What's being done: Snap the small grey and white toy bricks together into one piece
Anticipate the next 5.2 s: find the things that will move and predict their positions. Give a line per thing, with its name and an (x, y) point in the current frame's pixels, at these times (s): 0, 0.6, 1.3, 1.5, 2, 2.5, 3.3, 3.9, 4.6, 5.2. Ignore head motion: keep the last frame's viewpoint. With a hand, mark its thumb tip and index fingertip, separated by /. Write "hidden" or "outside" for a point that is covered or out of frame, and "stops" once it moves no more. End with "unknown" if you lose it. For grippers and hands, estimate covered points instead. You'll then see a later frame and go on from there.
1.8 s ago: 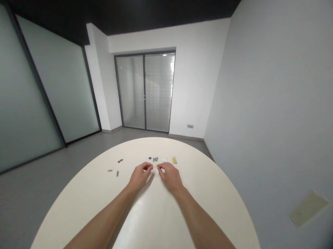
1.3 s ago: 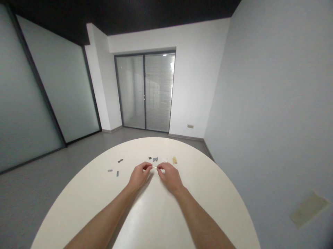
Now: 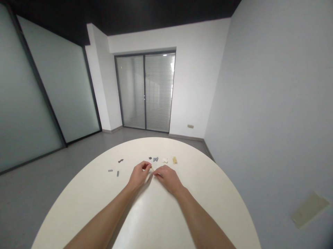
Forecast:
thin yellow toy brick: (152, 169) (152, 169) (159, 162) (166, 160) (173, 160) stops
left hand: (151, 165)/(152, 167) (151, 164)/(151, 165) (150, 165)/(151, 164) (151, 166)/(151, 166) (151, 167)/(152, 167) (151, 167)/(152, 168) (152, 171)/(153, 170) stops
right hand: (156, 175)/(152, 175) (156, 175)/(151, 175) (159, 169)/(157, 168) (165, 167)/(163, 165) (169, 167)/(170, 167) stops

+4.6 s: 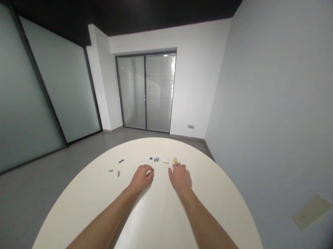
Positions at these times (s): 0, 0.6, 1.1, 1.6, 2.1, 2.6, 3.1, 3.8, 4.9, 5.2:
left hand: (153, 172)/(154, 171) (152, 172)/(154, 172) (152, 172)/(154, 171) (152, 172)/(154, 172) (152, 173)/(154, 172) (152, 172)/(154, 172) (152, 172)/(154, 172) (152, 172)/(154, 172) (143, 168)/(138, 165) (145, 169)/(140, 165)
right hand: (170, 168)/(174, 168) (170, 168)/(173, 167) (169, 167)/(173, 166) (168, 167)/(173, 165) (171, 168)/(173, 165) (177, 166)/(176, 167) (177, 165)/(176, 166) (177, 165)/(176, 166) (161, 175)/(162, 169) (161, 175)/(161, 169)

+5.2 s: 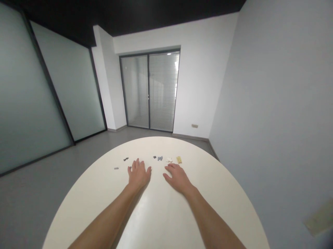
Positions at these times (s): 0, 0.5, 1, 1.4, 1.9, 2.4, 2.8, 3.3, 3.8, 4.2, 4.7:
left hand: (149, 167)/(144, 163) (159, 177)/(165, 165) (154, 171)/(157, 166) (158, 172)/(160, 167) (157, 170)/(159, 170) stops

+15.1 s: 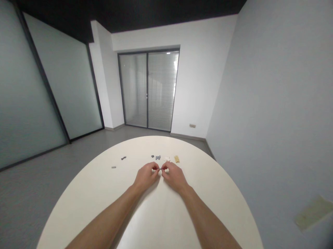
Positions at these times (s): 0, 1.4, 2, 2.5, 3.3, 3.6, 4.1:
thin grey toy brick: (160, 169) (160, 168) (160, 167) (160, 166) (160, 166) (161, 165) (160, 156)
right hand: (164, 171)/(162, 170) (163, 167)/(162, 169) (162, 167)/(161, 169) (162, 168)/(160, 168) (162, 169)/(159, 168) (163, 167)/(162, 166) (161, 155)/(161, 156)

